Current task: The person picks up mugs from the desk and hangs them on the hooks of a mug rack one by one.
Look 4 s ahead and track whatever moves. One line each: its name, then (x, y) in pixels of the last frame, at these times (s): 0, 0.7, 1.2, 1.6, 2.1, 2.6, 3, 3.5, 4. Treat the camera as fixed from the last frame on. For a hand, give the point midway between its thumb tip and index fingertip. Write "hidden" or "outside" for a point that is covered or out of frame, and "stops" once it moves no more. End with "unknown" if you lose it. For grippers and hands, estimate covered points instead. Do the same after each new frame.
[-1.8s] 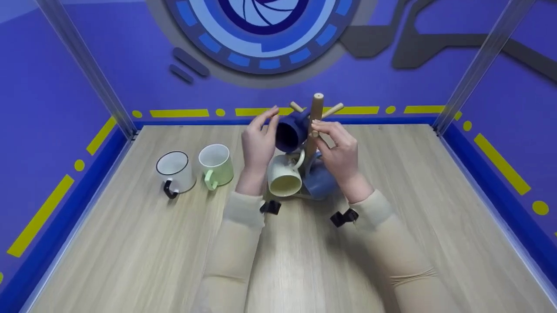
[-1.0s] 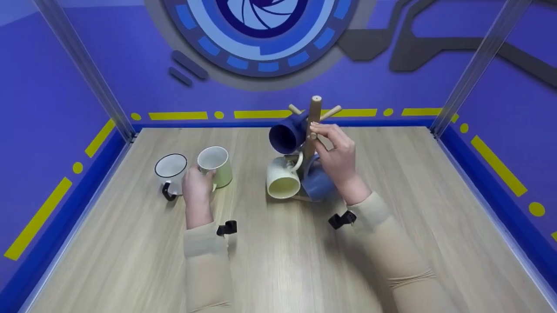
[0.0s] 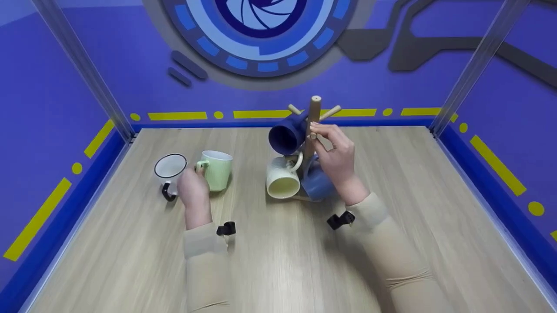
light green ribbed mug: (215, 170) (230, 174) (259, 185) (276, 195) (291, 186) (311, 163) (312, 162) (311, 159) (315, 156)
left hand: (205, 172) (216, 164) (249, 173) (269, 179) (282, 167) (295, 167) (299, 168) (296, 167) (313, 143)
right hand: (312, 135) (313, 136) (303, 161) (285, 198) (304, 188) (330, 163) (330, 156) stops

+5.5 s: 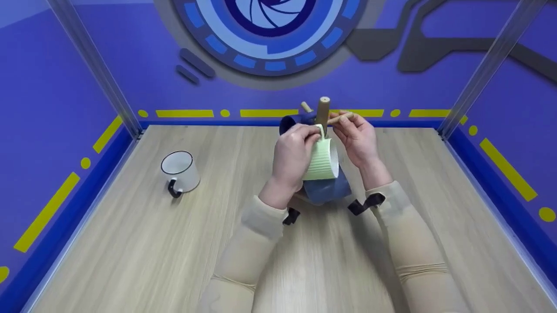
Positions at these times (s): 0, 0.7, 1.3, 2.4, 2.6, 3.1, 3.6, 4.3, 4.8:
light green ribbed mug: (320, 158) (299, 155) (294, 142) (290, 139) stops
white mug with black rim and handle: (180, 171) (180, 171) (180, 171) (180, 171) (180, 171) (180, 171) (180, 172) (187, 178) (204, 167)
wooden mug rack: (321, 136) (317, 145) stops
left hand: (324, 137) (302, 125) (302, 113) (288, 118) (272, 131) (192, 157) (181, 195) (175, 180) (188, 165)
right hand: (342, 119) (335, 137) (320, 142) (317, 141) stops

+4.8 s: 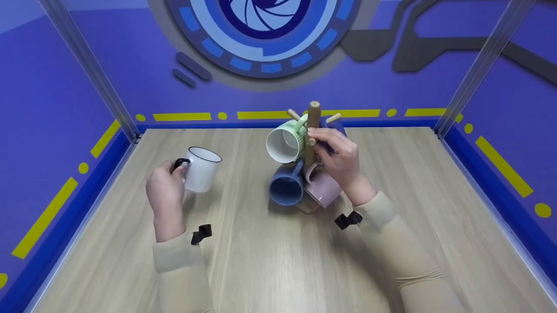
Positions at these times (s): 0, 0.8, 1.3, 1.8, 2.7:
white mug with black rim and handle: (201, 170) (269, 182) (289, 191) (303, 179) hidden
left hand: (185, 168) (252, 170) (280, 174) (290, 164) unknown
right hand: (313, 141) (318, 144) (296, 195) (317, 183) unknown

